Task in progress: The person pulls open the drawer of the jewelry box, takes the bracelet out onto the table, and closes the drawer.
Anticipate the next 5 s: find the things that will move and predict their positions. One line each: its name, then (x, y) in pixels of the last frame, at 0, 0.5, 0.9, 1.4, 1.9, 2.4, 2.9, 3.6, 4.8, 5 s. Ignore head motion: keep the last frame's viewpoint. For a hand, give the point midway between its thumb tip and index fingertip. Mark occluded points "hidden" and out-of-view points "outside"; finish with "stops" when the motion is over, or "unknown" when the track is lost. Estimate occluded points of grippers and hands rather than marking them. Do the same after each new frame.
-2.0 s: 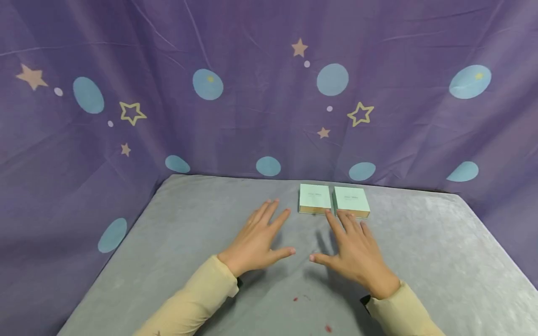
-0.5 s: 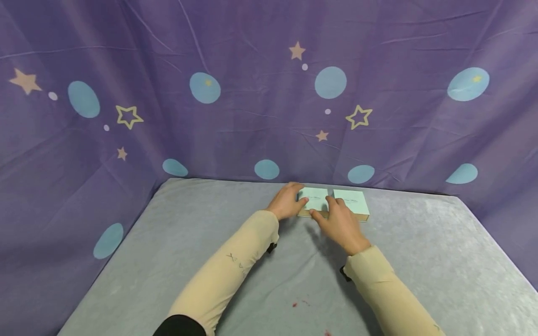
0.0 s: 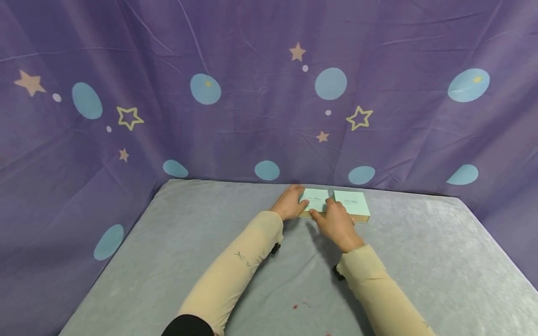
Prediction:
mint green jewelry box with drawer: (314, 203) (315, 202) (315, 203) (314, 203) (314, 204) (311, 206) (309, 206) (307, 209) (299, 214) (298, 215)
left hand: (301, 194) (302, 195) (302, 195) (302, 196) (302, 197) (299, 198) (298, 198) (293, 204) (283, 209) (281, 210)
right hand: (311, 208) (312, 214) (312, 212) (312, 212) (312, 213) (312, 215) (311, 215) (308, 215) (302, 216) (301, 217)

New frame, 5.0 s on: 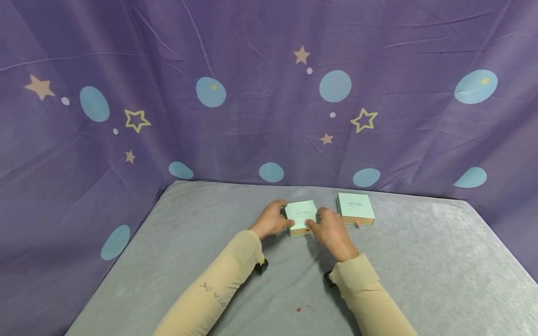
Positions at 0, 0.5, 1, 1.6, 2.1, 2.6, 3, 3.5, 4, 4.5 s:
mint green jewelry box with drawer: (302, 217) (298, 220) (295, 222) (292, 224) (287, 226) (284, 227) stops
left hand: (285, 212) (281, 215) (277, 217) (272, 219) (269, 221) (266, 223) stops
right hand: (305, 219) (302, 222) (299, 223) (295, 227) (293, 231) (292, 235) (289, 236) stops

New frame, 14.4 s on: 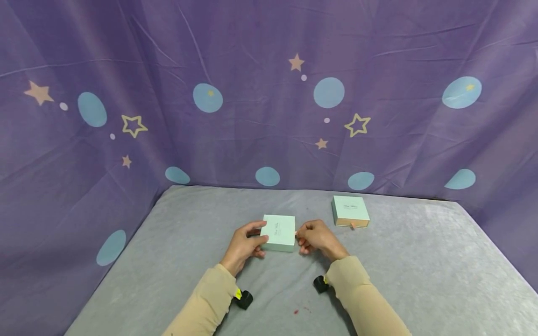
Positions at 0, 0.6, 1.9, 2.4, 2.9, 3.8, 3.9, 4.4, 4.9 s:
right hand: (291, 235) (292, 235) (296, 238) (298, 238) (299, 238) (301, 237) (302, 237) (303, 237) (306, 237)

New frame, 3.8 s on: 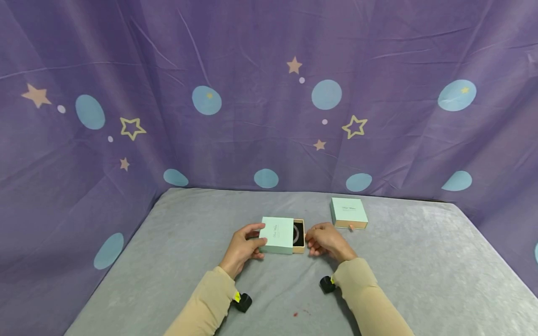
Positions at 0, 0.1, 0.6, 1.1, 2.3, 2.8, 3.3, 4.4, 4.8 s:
right hand: (300, 240) (301, 240) (302, 240) (305, 240) (310, 240) (313, 241) (315, 241) stops

